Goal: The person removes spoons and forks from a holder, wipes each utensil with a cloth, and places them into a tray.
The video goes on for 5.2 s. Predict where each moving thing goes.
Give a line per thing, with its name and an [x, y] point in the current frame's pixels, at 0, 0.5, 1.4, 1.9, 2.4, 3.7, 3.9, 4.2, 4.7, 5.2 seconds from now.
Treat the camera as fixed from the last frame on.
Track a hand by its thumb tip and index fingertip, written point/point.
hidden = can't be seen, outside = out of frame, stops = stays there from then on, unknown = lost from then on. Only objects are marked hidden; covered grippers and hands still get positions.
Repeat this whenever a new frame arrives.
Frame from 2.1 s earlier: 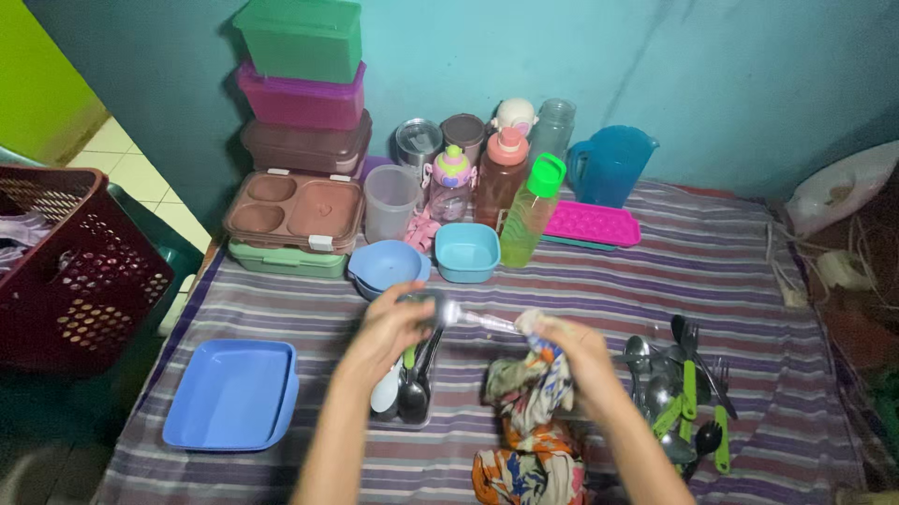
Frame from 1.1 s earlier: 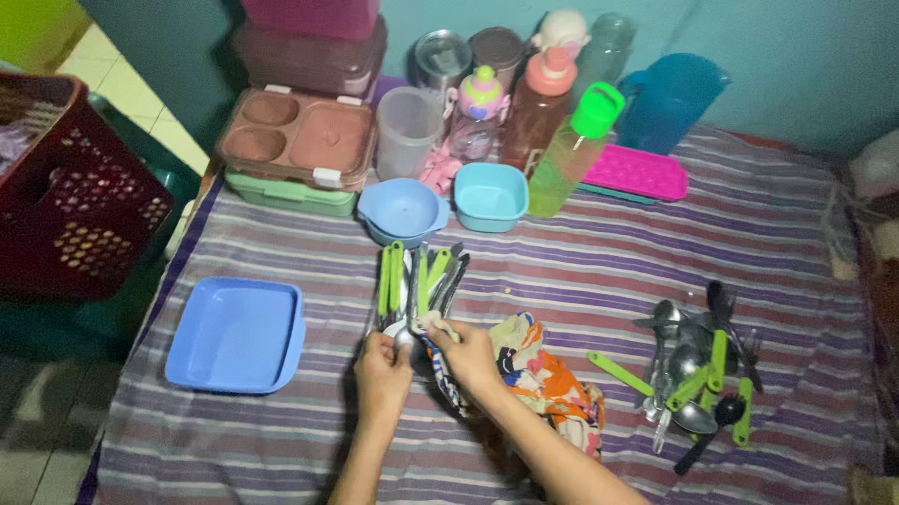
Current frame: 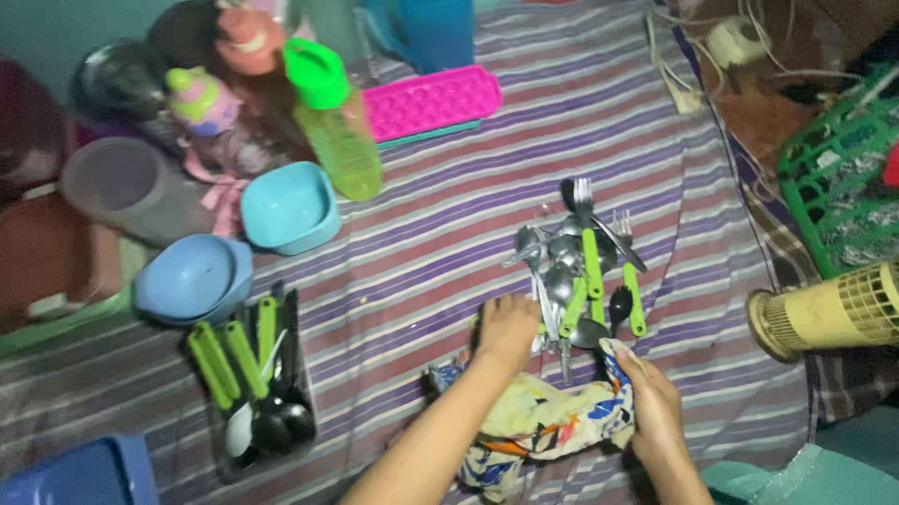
floral patterned cloth: [541, 418] [541, 421] [433, 414] [404, 402] [392, 420] [416, 343] [398, 429] [395, 433] [398, 411] [413, 365]
green-handled spoon: [551, 330] [496, 381] [360, 353] [325, 291] [296, 268] [321, 277] [278, 260] [278, 270] [309, 248] [262, 288]
left hand: [520, 343]/[531, 314] [491, 399]/[494, 379] [372, 368]/[389, 338] [352, 298]/[356, 296] [326, 286]/[334, 289] [330, 292]/[356, 285] [288, 285]/[297, 243] [295, 273]/[313, 260] [308, 246]/[341, 243] [206, 312]/[224, 287]
right hand: [622, 356]/[610, 353] [633, 349]/[608, 343] [369, 273]/[375, 269] [326, 240]/[335, 234] [324, 276]/[324, 268] [393, 179]/[358, 196] [315, 276]/[321, 289] [322, 296]/[333, 299] [358, 323]/[356, 299] [377, 254]/[375, 251]

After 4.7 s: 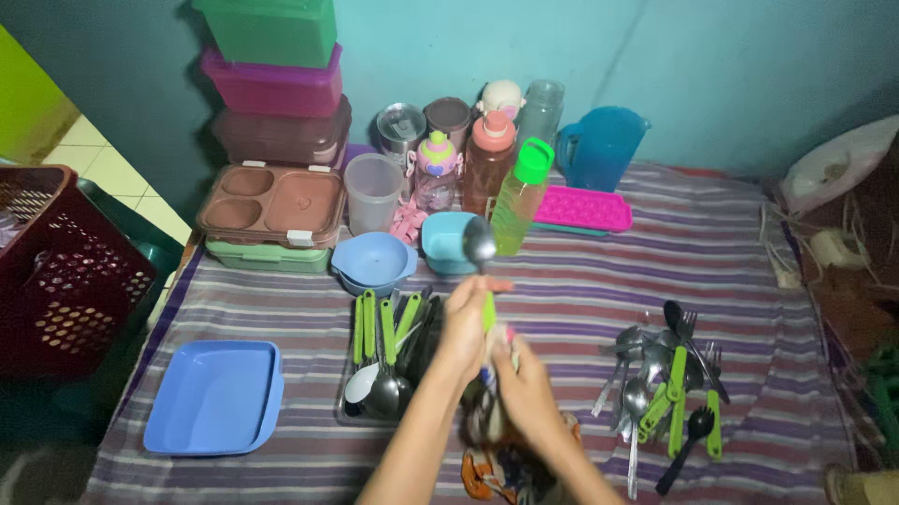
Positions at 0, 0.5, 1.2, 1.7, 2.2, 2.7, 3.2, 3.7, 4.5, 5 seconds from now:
floral patterned cloth: [499, 435] [519, 403] [483, 404] [474, 423] outside [598, 480] [574, 452] [550, 404] [535, 452] [536, 438]
green-handled spoon: [486, 281] [448, 294] [366, 353] [358, 354] hidden hidden hidden hidden hidden hidden
steel spoon: [635, 428] [635, 428] [635, 428] [635, 428] [635, 428] [638, 422] [609, 348] [493, 269] [490, 363] [489, 347]
left hand: [481, 281]/[502, 288] [413, 295]/[426, 284] [356, 395]/[344, 391] [357, 405]/[334, 386] [560, 402]/[558, 396] [630, 406]/[624, 397] [596, 315]/[593, 318] [489, 255]/[506, 263] [494, 349]/[495, 313] [487, 345]/[495, 312]
right hand: [494, 349]/[492, 334] [525, 304]/[517, 304] [367, 307]/[377, 301] [464, 356]/[454, 355] outside [650, 462]/[658, 464] [604, 386]/[605, 385] [570, 293]/[560, 280] [509, 311]/[505, 300] [522, 264]/[528, 259]

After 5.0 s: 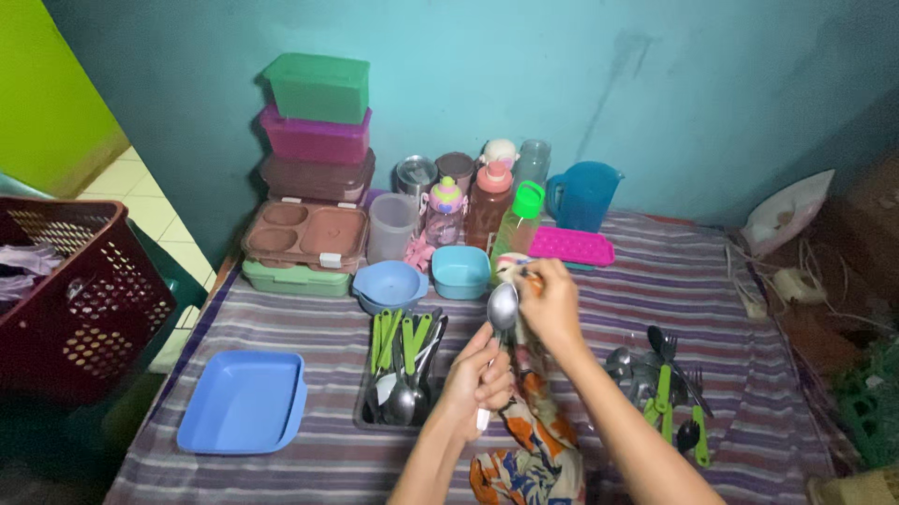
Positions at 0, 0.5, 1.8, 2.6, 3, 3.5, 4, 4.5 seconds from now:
floral patterned cloth: [534, 428] [530, 436] [525, 421] [517, 434] [522, 432] [478, 421] [491, 446] [553, 485]
steel spoon: [496, 344] [493, 342] [487, 320] [478, 309] [446, 344] [395, 371] [400, 379] hidden
left hand: [493, 346]/[500, 319] [506, 345]/[517, 354] [473, 313]/[479, 315] [452, 267]/[475, 268] [408, 364]/[402, 360] [399, 417]/[378, 424] [402, 427]/[375, 424] [470, 401]/[463, 400]
right hand: [524, 279]/[529, 275] [489, 306]/[487, 297] [505, 317]/[495, 338] [505, 362]/[501, 381] [495, 319]/[490, 330] [396, 324]/[406, 322] [426, 325]/[433, 324] [625, 457]/[622, 456]

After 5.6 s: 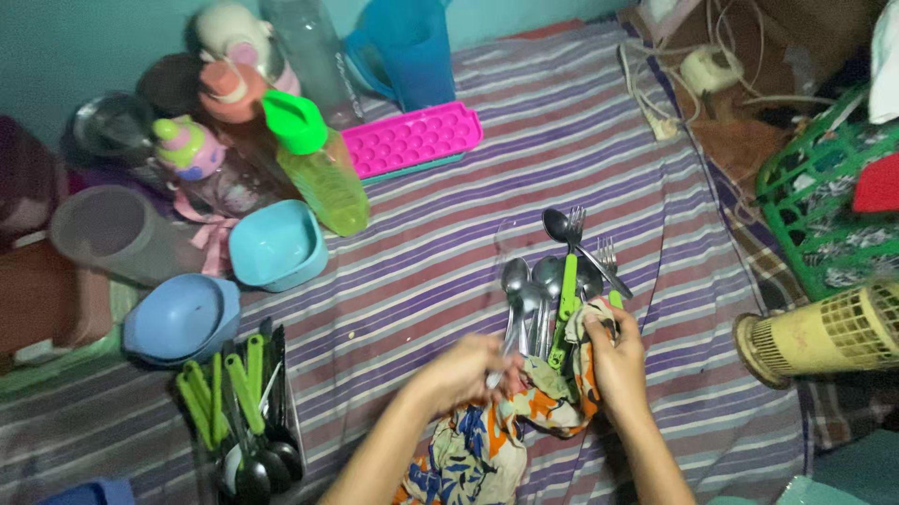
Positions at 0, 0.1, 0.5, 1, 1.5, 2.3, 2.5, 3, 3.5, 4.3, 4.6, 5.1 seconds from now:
floral patterned cloth: [506, 421] [521, 413] [450, 489] [427, 457] [427, 406] [431, 400] [432, 444] [419, 435] [415, 436] [393, 463] [361, 468] [396, 425]
steel spoon: [508, 351] [513, 352] [407, 416] [346, 419] [340, 390] [336, 370] [353, 373] [326, 318] [300, 287] [174, 358] [205, 427] [210, 430]
left hand: [510, 359]/[521, 364] [492, 394]/[508, 390] [419, 425]/[436, 428] [365, 425]/[386, 424] [362, 405]/[377, 409] [359, 393]/[372, 395] [371, 387]/[386, 389] [332, 342]/[347, 344] [315, 314]/[331, 321] [142, 351]/[139, 344] [186, 464]/[165, 456] [262, 475]/[258, 445]
right hand: [588, 320]/[594, 312] [601, 317]/[607, 310] [398, 344]/[405, 330] [347, 301]/[346, 317] [437, 250]/[405, 247] [412, 256]/[395, 281] [349, 324]/[362, 310] [327, 304]/[329, 307] [341, 319]/[337, 324] [313, 408]/[322, 415] [240, 380]/[242, 405] [259, 390]/[266, 388]

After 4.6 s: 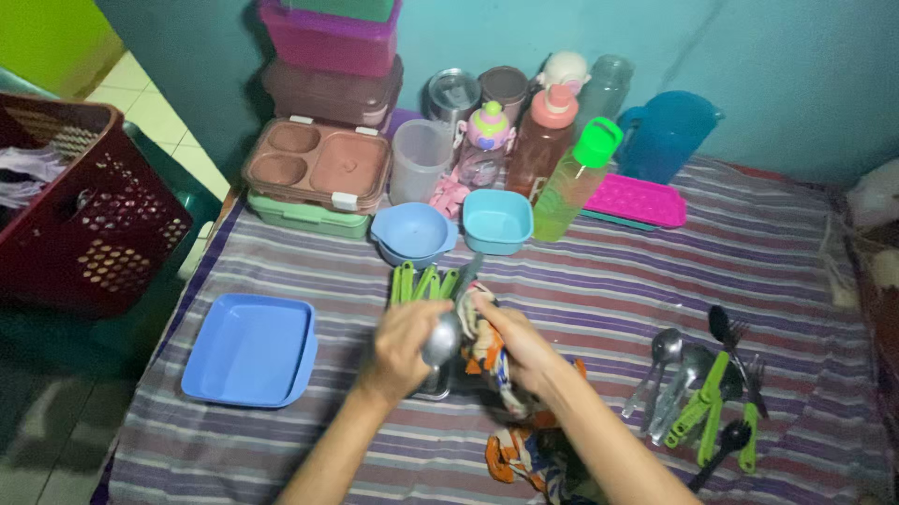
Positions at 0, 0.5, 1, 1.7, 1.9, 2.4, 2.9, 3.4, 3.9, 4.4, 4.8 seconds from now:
floral patterned cloth: [527, 414] [533, 407] [548, 420] [641, 467] [644, 466] [620, 432] [558, 409] [572, 375] [603, 295] [595, 291] [641, 301]
steel spoon: [452, 311] [419, 320] [427, 318] hidden hidden hidden hidden hidden hidden hidden hidden
steel spoon: [655, 365] [655, 365] [655, 365] [669, 368] [676, 370] [629, 308] [528, 342] [529, 292] [592, 180] [589, 210] [575, 245]
left hand: [435, 327]/[436, 312] [431, 375]/[440, 352] [454, 379]/[454, 357] [661, 401]/[645, 396] [664, 393]/[653, 387] [619, 344]/[621, 327] [527, 367]/[530, 343] [527, 318]/[529, 292] [587, 211]/[595, 175] [578, 239]/[604, 219] [554, 260]/[579, 277]
right hand: [475, 297]/[462, 315] [441, 315]/[441, 317] [497, 343]/[499, 341] [716, 435]/[716, 434] [709, 425]/[707, 424] [741, 386]/[734, 374] [549, 319]/[542, 301] [553, 253]/[557, 225] [621, 122]/[621, 116] [591, 168]/[591, 169] [685, 156]/[684, 138]

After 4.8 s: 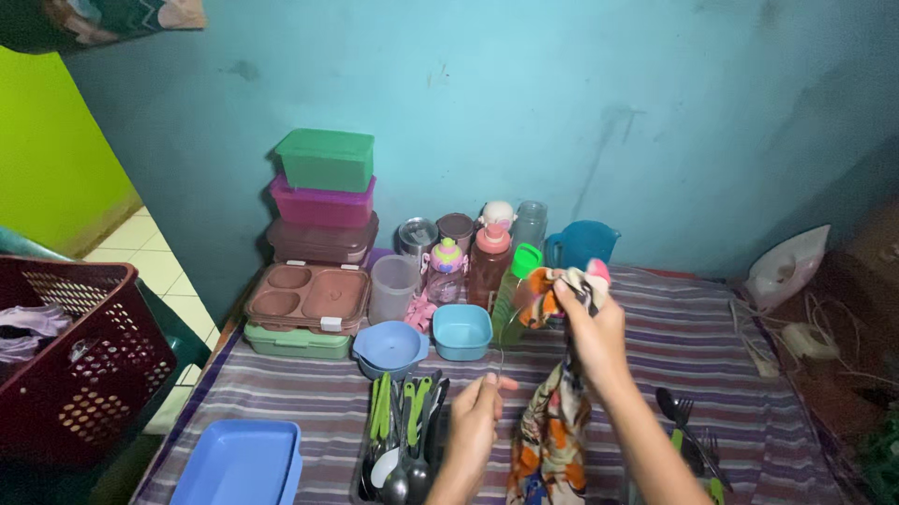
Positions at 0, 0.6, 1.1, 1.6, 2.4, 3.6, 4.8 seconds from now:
floral patterned cloth: [556, 400] [522, 406] [507, 460] [510, 468] [454, 450] outside outside
steel spoon: [501, 362] [507, 350] [497, 335] [489, 330] [401, 388] [338, 483] [338, 483]
steel spoon: [624, 446] [624, 446] [624, 446] [624, 446] [624, 446] [624, 446] [650, 437]
left hand: [490, 377]/[513, 389] [497, 374]/[505, 381] [484, 350]/[481, 368] [479, 292]/[483, 303] [358, 390]/[365, 387] [468, 436]/[465, 422] [647, 464]/[638, 467]
right hand: [556, 289]/[554, 277] [530, 316]/[508, 337] [505, 350]/[492, 354] [512, 378]/[503, 387] [445, 363]/[430, 368] [604, 448]/[595, 445] outside

